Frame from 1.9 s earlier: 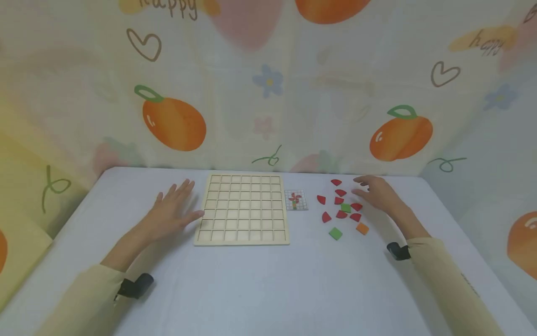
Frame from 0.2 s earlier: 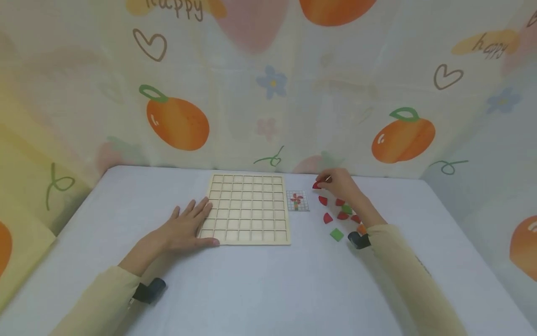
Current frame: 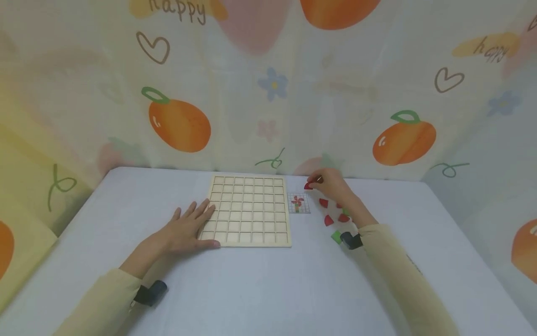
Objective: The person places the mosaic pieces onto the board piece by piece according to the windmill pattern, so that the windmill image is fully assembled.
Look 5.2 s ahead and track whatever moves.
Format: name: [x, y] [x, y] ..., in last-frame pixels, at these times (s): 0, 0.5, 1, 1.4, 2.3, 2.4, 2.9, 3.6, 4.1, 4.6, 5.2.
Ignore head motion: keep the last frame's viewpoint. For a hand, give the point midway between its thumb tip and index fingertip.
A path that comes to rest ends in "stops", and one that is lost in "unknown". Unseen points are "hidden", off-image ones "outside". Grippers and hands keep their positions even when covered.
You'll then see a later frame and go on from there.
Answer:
red quarter-circle mosaic piece: [309, 186] [285, 186] [266, 187] [254, 188] [248, 190] stops
right hand: [303, 184] [279, 184] [261, 185] [250, 185] [244, 186] [244, 187] [245, 186] [274, 181] [297, 186] [314, 198] [318, 203]

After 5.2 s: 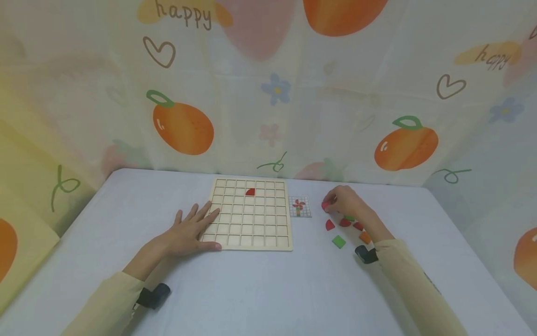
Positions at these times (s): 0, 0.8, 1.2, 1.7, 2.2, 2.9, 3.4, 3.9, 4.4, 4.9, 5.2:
red quarter-circle mosaic piece: [326, 206] [314, 198] [303, 197] [286, 197] [265, 196] [250, 197] stops
right hand: [319, 206] [307, 197] [298, 196] [280, 195] [259, 193] [244, 196] [244, 197] [244, 197] [244, 198] [256, 192] [271, 188]

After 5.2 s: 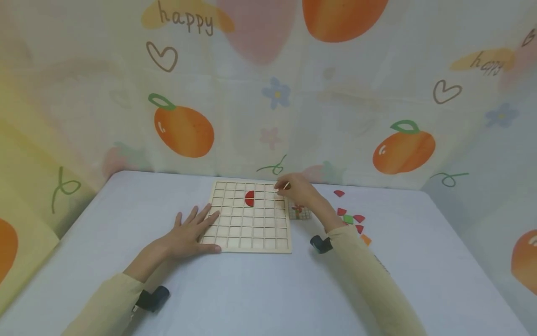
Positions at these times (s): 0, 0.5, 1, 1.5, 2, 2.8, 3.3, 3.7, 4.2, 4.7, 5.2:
red quarter-circle mosaic piece: [339, 193] [339, 193] [339, 193] [339, 193] [339, 193] [332, 191] [317, 191] [304, 191] [287, 191] [274, 194] [263, 201]
right hand: [271, 191] [298, 192] [319, 193] [334, 189] [333, 193] [326, 189] [311, 188] [298, 188] [282, 189] [268, 192] [257, 198]

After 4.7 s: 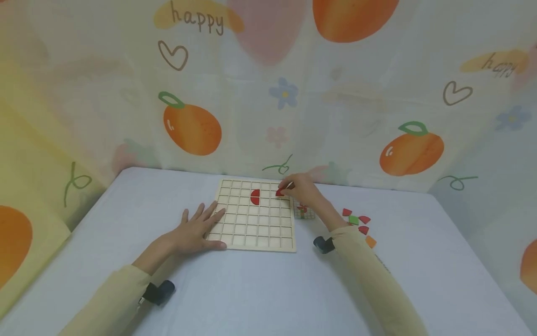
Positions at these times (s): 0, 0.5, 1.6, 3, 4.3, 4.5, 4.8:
red quarter-circle mosaic piece: [279, 193] [268, 199] stops
right hand: [274, 191] [263, 196] [260, 199] [296, 194] [339, 215] [349, 215] [356, 216]

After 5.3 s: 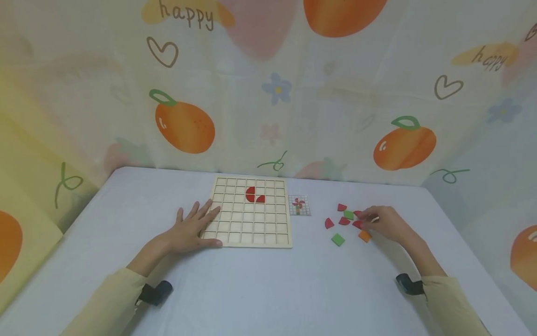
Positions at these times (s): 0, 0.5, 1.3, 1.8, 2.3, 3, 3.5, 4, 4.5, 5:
red quarter-circle mosaic piece: [357, 224] [358, 223] [342, 212] [326, 205] [314, 201] [296, 199] [284, 197] [271, 198] stops
right hand: [352, 222] [349, 224] [334, 212] [318, 206] [307, 201] [289, 199] [277, 196] [265, 195] stops

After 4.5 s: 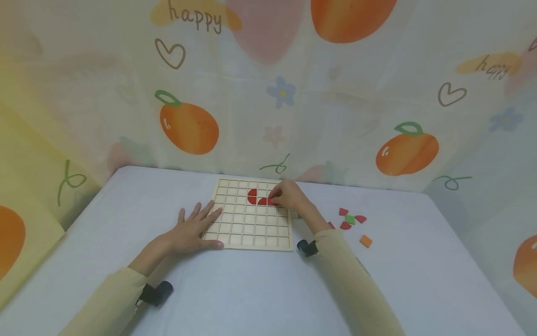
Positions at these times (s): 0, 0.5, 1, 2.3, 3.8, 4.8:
red quarter-circle mosaic piece: [331, 225] [331, 225] [331, 225] [331, 225] [330, 224] [309, 209]
right hand: [265, 199] [265, 199] [277, 193] [320, 222] [321, 225] [302, 209]

